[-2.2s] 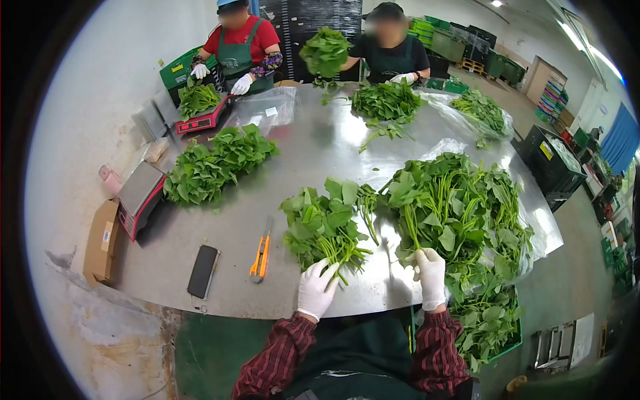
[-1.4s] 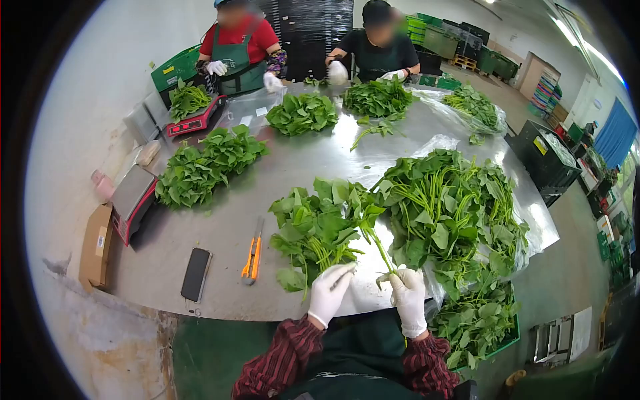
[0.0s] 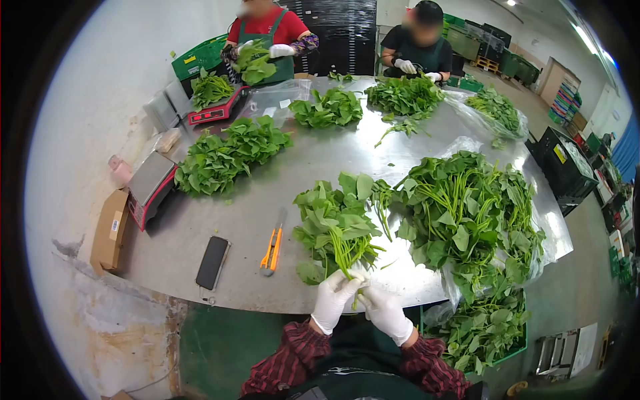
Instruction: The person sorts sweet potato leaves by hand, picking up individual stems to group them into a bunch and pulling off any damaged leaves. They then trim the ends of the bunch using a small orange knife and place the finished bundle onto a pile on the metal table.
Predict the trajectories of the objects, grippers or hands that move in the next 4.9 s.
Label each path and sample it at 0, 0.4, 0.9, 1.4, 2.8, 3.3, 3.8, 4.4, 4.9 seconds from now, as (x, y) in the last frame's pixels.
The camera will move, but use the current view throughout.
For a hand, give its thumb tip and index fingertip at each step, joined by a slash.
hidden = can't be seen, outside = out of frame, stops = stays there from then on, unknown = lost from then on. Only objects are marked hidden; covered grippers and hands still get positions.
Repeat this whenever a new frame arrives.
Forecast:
bunch of sweet potato stems: (338, 255) (277, 260) (276, 252) (320, 238) (336, 254) (337, 259) (301, 249) (286, 252) (353, 211)
small pile of loose leafy stems: (338, 218) (338, 218) (338, 218) (338, 218) (338, 218) (338, 218) (359, 209) (357, 203) (378, 211)
left hand: (359, 280)/(361, 278) (296, 273)/(301, 276) (302, 274)/(307, 277) (341, 263)/(346, 257) (361, 289)/(356, 286) (363, 288)/(358, 282) (330, 281)/(333, 283) (315, 275)/(319, 275) (370, 228)/(372, 221)
right hand: (359, 296)/(367, 298) (336, 275)/(352, 277) (410, 236)/(405, 250) (387, 273)/(378, 296) (371, 282)/(372, 283) (379, 273)/(386, 278) (367, 246)/(380, 241) (376, 213)/(386, 218) (370, 231)/(377, 232)

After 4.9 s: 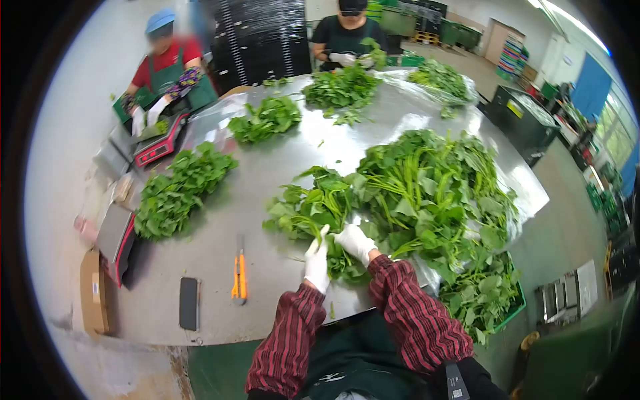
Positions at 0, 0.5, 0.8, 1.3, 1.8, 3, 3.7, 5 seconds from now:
bunch of sweet potato stems: (305, 222) (508, 252) (441, 259) (292, 296) (337, 284) (272, 296) (248, 297) (254, 264)
small pile of loose leafy stems: (332, 215) (528, 258) (495, 284) hidden hidden hidden hidden hidden
handful of sweet potato greens: hidden hidden hidden hidden hidden (298, 224) (274, 279) (274, 279)
left hand: (326, 236)/(328, 227) (495, 292)/(501, 284) (453, 297)/(458, 294) (325, 315)/(328, 313) (366, 315)/(368, 311) (312, 317)/(318, 310) (292, 312)/(296, 307) (294, 278)/(300, 273)
right hand: (329, 237)/(338, 234) (490, 291)/(492, 289) (483, 296)/(484, 302) (401, 277)/(403, 282) (459, 283)/(464, 287) (357, 228)/(369, 226) (360, 272)/(365, 270) (407, 248)/(413, 240)

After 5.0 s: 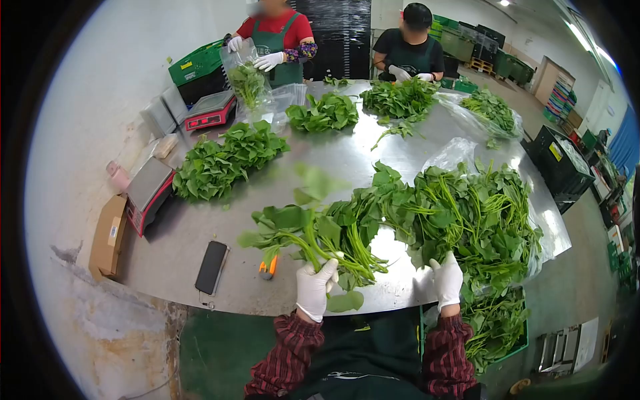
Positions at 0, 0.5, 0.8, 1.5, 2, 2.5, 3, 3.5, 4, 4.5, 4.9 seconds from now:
bunch of sweet potato stems: (298, 238) (316, 240) (305, 241) (312, 255) (331, 241) (331, 241) (362, 215) (348, 226) (252, 254) (247, 263) (254, 268)
left hand: (334, 260)/(340, 257) (351, 274)/(357, 272) (340, 269)/(345, 267) (358, 274)/(355, 272) (382, 276)/(380, 270) (379, 276)/(378, 270) (390, 241)/(381, 241) (388, 243)/(394, 256) (265, 240)/(284, 249) (276, 266)/(284, 265) (288, 269)/(297, 266)
right hand: (438, 259)/(444, 253) (395, 263)/(393, 268) (430, 263)/(444, 258) (370, 285)/(366, 297) (385, 285)/(382, 296) (386, 286)/(388, 298) (422, 269)/(418, 281) (396, 288)/(397, 296) (380, 280)/(391, 276) (366, 260)/(373, 264) (403, 241)/(402, 249)

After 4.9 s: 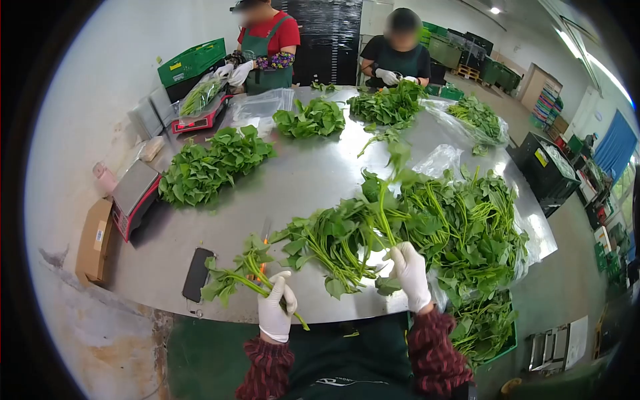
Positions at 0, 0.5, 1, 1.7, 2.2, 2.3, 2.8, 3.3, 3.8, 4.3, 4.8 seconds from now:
bunch of sweet potato stems: (243, 277) (294, 258) (277, 256) (287, 261) (290, 263) (269, 264) (258, 272) (271, 264) (287, 264) (292, 263) (274, 267)
left hand: (278, 278)/(286, 274) (339, 275)/(344, 271) (322, 276)/(328, 270) (321, 279)/(322, 279) (323, 282)/(329, 288) (301, 276)/(307, 283) (283, 280)/(286, 280) (314, 277)/(320, 272) (335, 279)/(337, 274) (318, 279)/(323, 276) (297, 276)/(303, 274)
right hand: (392, 248)/(391, 256) (362, 291)/(364, 288) (358, 292)/(362, 290) (345, 298)/(348, 286) (376, 282)/(380, 286) (399, 266)/(404, 267) (366, 255)/(368, 258) (378, 250)/(380, 249) (346, 292)/(351, 288) (374, 278)/(371, 285) (362, 287)/(359, 290)

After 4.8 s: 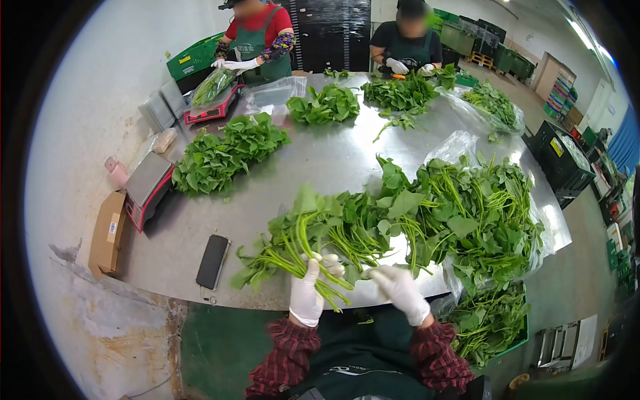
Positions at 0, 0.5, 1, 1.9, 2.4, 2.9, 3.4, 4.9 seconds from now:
bunch of sweet potato stems: (288, 252) (302, 255) (277, 261) (294, 243) (298, 243) (282, 246) (306, 254) (297, 251)
left hand: (312, 261)/(317, 259) (322, 264)/(328, 258) (292, 265)/(298, 265) (333, 250)/(332, 249) (335, 261)/(336, 259) (317, 258)/(320, 255) (336, 268)/(339, 264) (325, 262)/(330, 260)
right hand: (377, 273)/(375, 276) (375, 267)/(371, 273) (366, 272)/(378, 273) (373, 271)/(374, 274) (386, 262)/(382, 262) (415, 248)/(424, 246) (353, 286)/(359, 289) (349, 304)/(345, 298)

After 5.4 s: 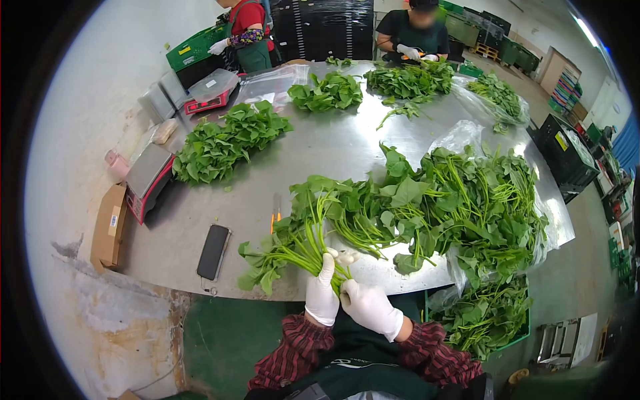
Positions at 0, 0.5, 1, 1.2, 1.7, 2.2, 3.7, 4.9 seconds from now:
bunch of sweet potato stems: (298, 243) (258, 242) (267, 239) (278, 237) (255, 246) (264, 246) (342, 243) (328, 244)
curved sweet potato stem: hidden (360, 222) (381, 193) (383, 182) (492, 186) hidden hidden hidden
left hand: (326, 254)/(334, 255) (288, 247)/(289, 246) (307, 249)/(303, 247) (316, 250)/(313, 249) (293, 251)/(289, 251) (297, 253)/(294, 251) (362, 269)/(359, 263) (344, 272)/(348, 266)
right hand: (342, 293)/(347, 291) (372, 247)/(376, 248) (386, 238)/(378, 246) (389, 242)/(375, 250) (491, 236)/(476, 237) (438, 272)/(434, 265) (363, 277)/(367, 276) (361, 289)/(357, 293)

